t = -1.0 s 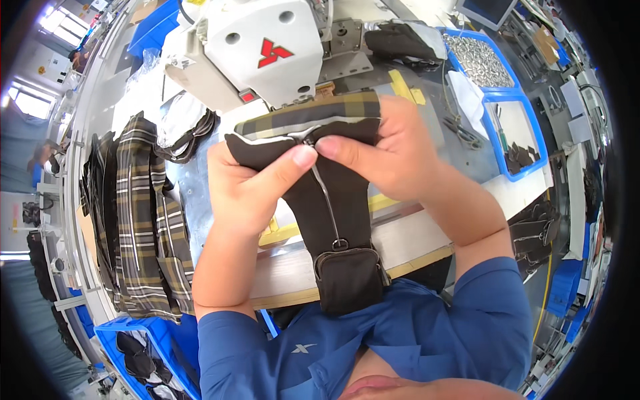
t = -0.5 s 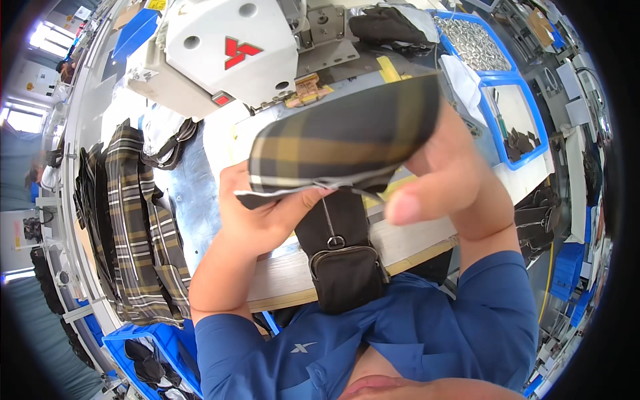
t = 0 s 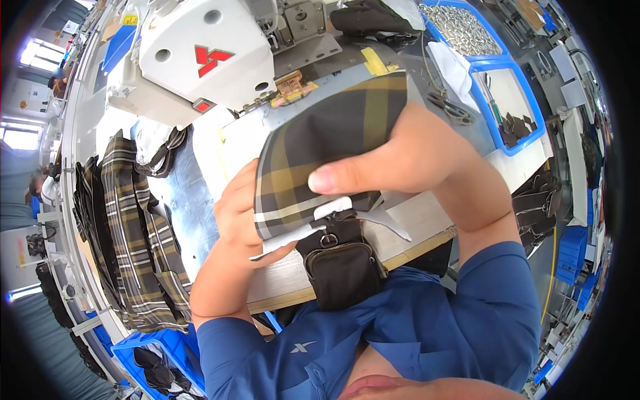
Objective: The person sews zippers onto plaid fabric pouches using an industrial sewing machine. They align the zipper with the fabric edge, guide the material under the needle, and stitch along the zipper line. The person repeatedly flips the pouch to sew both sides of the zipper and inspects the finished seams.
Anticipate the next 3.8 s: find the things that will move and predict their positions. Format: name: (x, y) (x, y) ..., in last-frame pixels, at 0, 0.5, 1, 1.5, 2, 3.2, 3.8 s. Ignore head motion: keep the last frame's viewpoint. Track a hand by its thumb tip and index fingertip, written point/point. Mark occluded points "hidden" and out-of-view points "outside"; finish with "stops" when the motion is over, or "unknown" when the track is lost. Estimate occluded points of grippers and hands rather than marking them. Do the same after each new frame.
black and plaid zippered pouch panel: (330, 202) (327, 204) (330, 216) (326, 210) (323, 204) (310, 231) (302, 239)
left hand: (314, 203)/(313, 188) (306, 196)/(287, 177) (301, 223)/(316, 209) (308, 232)/(324, 222) (301, 216)/(306, 231) (279, 215)/(284, 233) (282, 266)/(265, 247)
right hand: (319, 198)/(301, 160) (317, 192)/(296, 157) (315, 197)/(291, 155) (312, 191)/(300, 161) (301, 182)/(286, 100) (333, 225)/(306, 206) (329, 240)/(324, 236)

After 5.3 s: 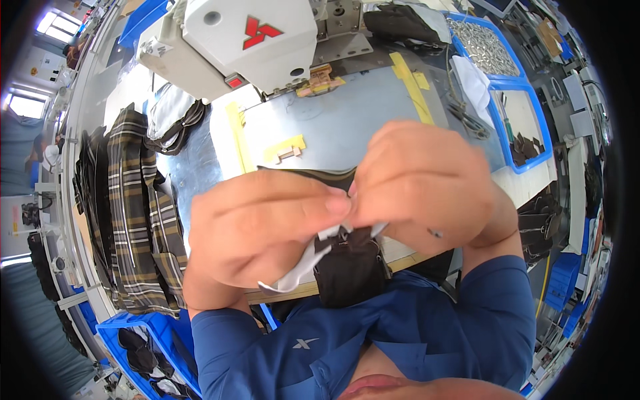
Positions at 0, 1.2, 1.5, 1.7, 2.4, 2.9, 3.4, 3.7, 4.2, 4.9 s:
black and plaid zippered pouch panel: (342, 240) (335, 219) (332, 216) (333, 215) (331, 195) (348, 192) (350, 184) (351, 178) stops
left hand: (327, 237)/(332, 204) (348, 189)/(347, 167) (336, 173)/(331, 161) (340, 169)/(334, 158) (309, 109)/(306, 108) (334, 127)/(305, 115) (340, 163)/(320, 104) (341, 170)/(325, 108) stops
right hand: (361, 214)/(363, 211) (355, 175)/(358, 168) (350, 166)/(350, 158) (355, 165)/(354, 155) (325, 116)/(326, 115) (345, 112)/(360, 114) (340, 105)/(350, 102) (345, 107)/(355, 95) (345, 148)/(340, 114) (343, 146)/(338, 115)

